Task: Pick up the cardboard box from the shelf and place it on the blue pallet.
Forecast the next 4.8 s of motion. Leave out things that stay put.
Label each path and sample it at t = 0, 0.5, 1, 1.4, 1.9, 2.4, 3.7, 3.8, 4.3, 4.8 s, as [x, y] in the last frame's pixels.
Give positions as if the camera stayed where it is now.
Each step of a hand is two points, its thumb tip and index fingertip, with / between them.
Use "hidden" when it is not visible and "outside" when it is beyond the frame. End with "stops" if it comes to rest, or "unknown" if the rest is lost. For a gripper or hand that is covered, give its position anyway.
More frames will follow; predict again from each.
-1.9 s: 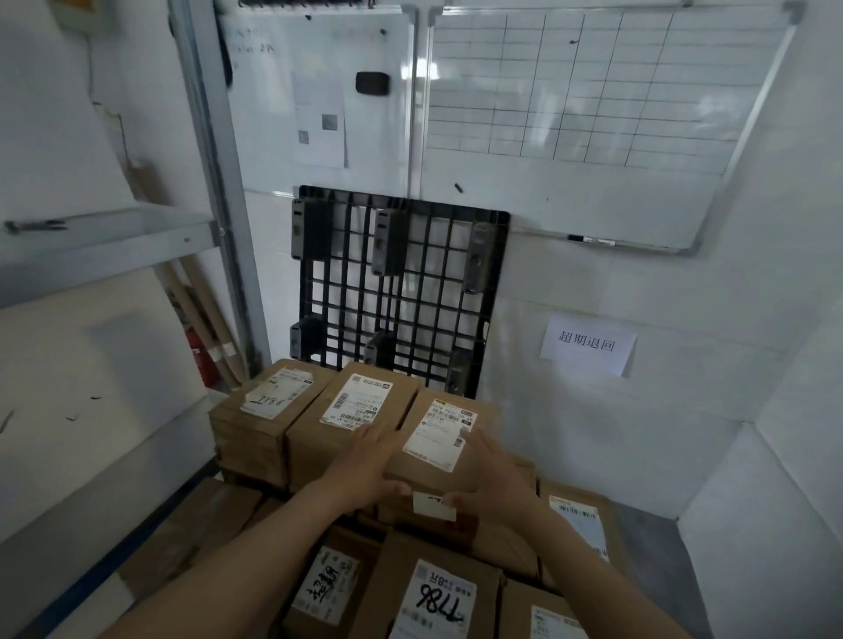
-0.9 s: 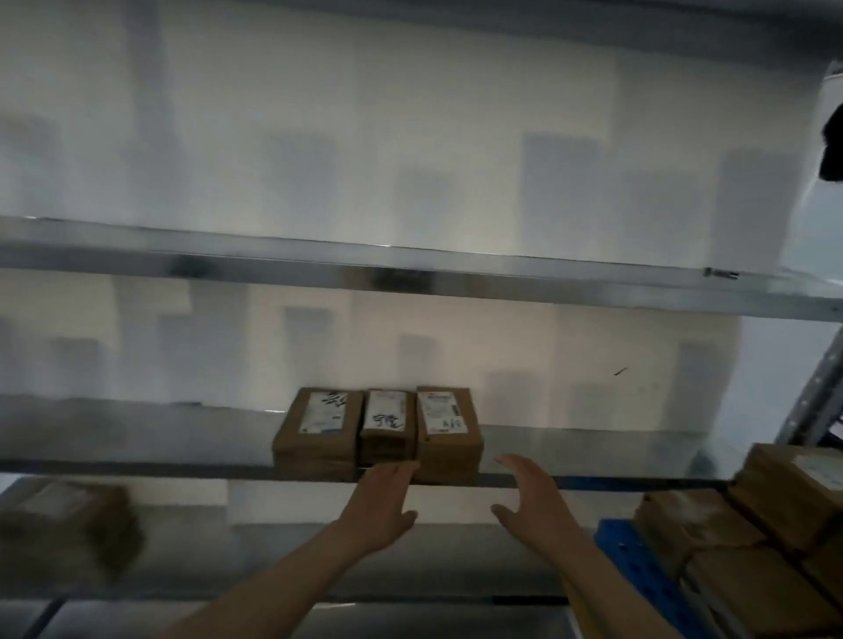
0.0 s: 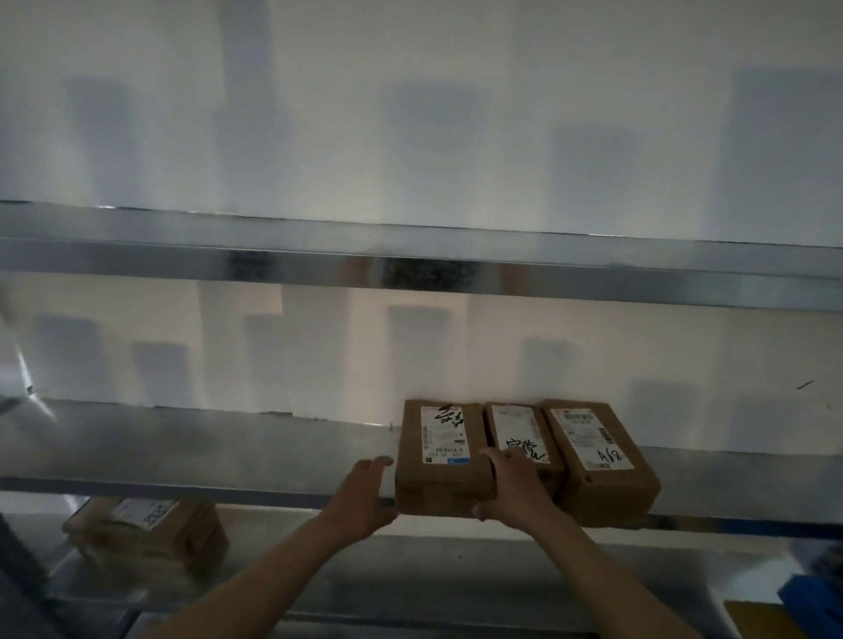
cardboard box with blue-striped label and black scribble: [444, 452] [448, 468] [428, 487] [490, 504] outside hidden hidden hidden hidden hidden
left hand: [404, 504]/[392, 452] [435, 470]/[415, 437] [351, 505]/[368, 441] [384, 529]/[404, 440] outside unknown
right hand: [466, 510]/[478, 447] [434, 499]/[458, 435] [365, 505]/[413, 455] [401, 558]/[464, 483] outside unknown

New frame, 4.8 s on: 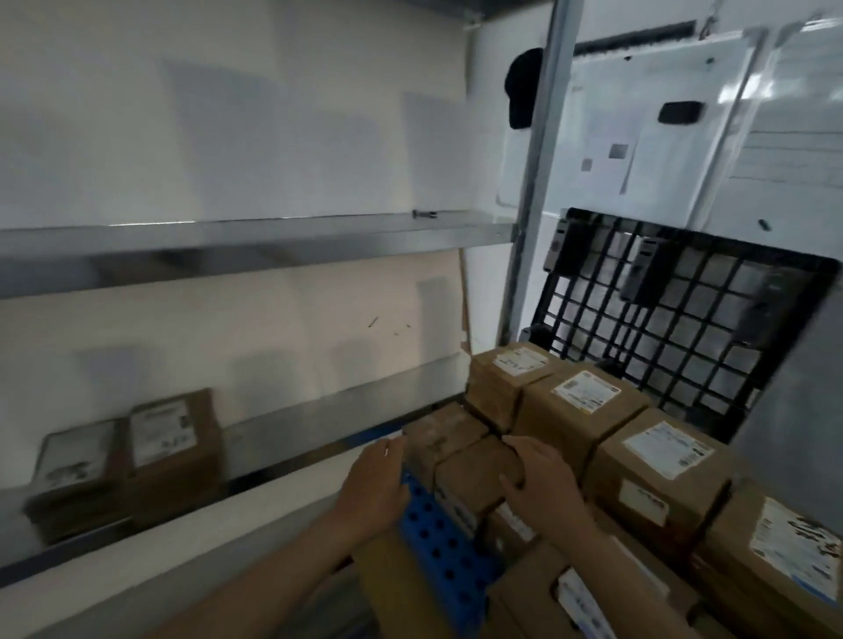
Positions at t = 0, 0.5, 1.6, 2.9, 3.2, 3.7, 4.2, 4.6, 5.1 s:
small cardboard box with handwritten Chinese characters: [79, 474] [79, 474] [83, 469] [122, 452] [253, 446] [400, 425] [453, 407] [458, 413] [446, 405]
left hand: [412, 468]/[410, 431] outside [73, 505]/[61, 448] [48, 507]/[99, 423] [196, 495]/[242, 415] [363, 456]/[393, 399] [422, 423]/[448, 386] [430, 426]/[453, 389] [411, 428]/[428, 395]
right hand: [498, 466]/[501, 427] [113, 560]/[137, 496] [76, 499]/[93, 440] [50, 508]/[133, 430] [192, 493]/[262, 427] [372, 459]/[416, 415] [431, 429]/[465, 403] [440, 437]/[468, 410] [433, 430]/[449, 402]

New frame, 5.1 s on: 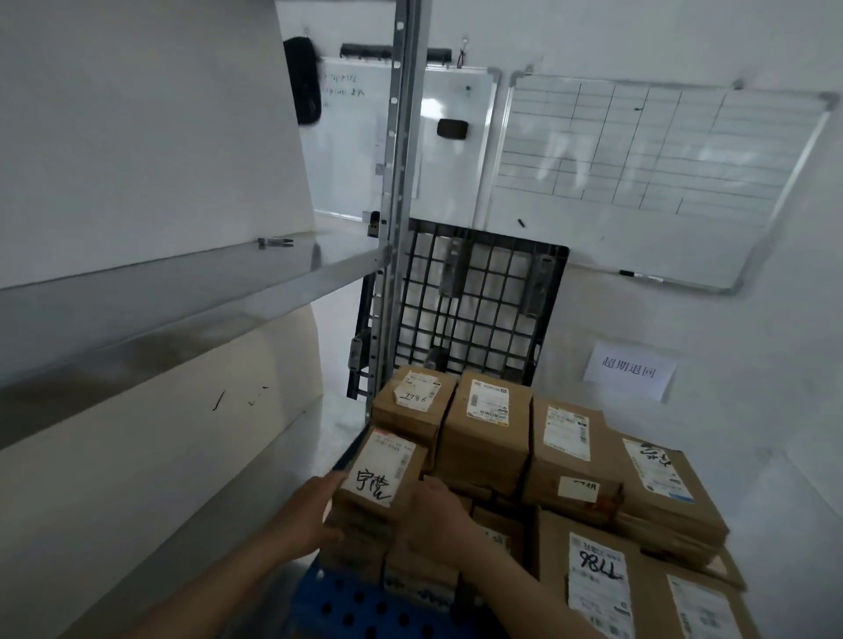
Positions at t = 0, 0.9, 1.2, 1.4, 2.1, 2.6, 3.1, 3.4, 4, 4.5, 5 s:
cardboard box marked A68: outside outside outside outside outside [446, 609] [485, 533] [458, 527] [446, 517] [446, 508] [448, 507]
left hand: [354, 533]/[361, 481] outside outside outside outside outside/[405, 584] [464, 616]/[459, 508] [435, 583]/[437, 500] [367, 468]/[369, 486] [366, 465]/[360, 465] [435, 541]/[440, 478]
right hand: [394, 526]/[390, 478] outside outside outside outside outside/[471, 615] [495, 619]/[499, 538] [464, 587]/[470, 524] [450, 579]/[467, 515] [450, 570]/[469, 508] [514, 596]/[527, 526]

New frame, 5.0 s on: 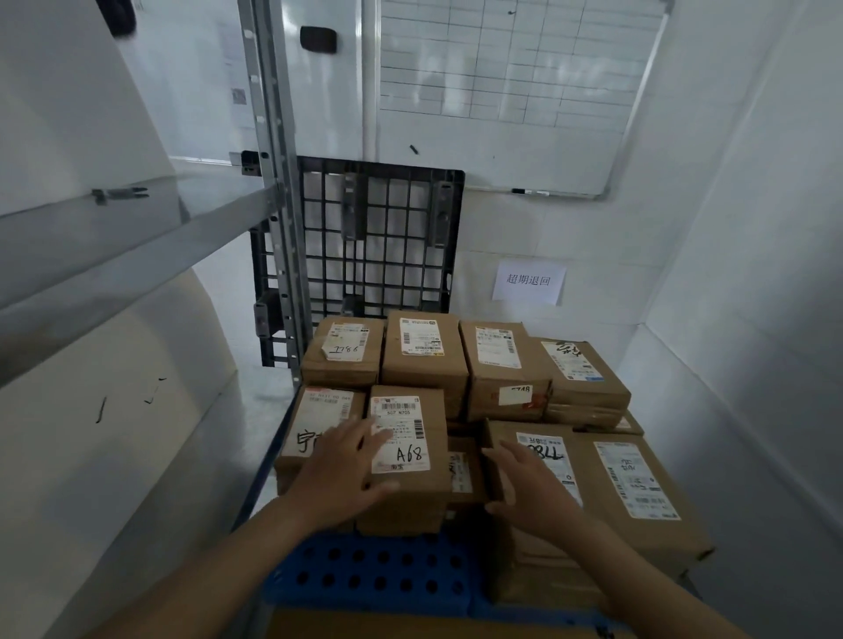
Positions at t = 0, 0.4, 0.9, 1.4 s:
left hand: [402, 480]/[393, 421] [410, 505]/[421, 442] stops
right hand: [482, 502]/[481, 440] [557, 570]/[529, 495] [565, 508]/[565, 461] [657, 546]/[658, 496]

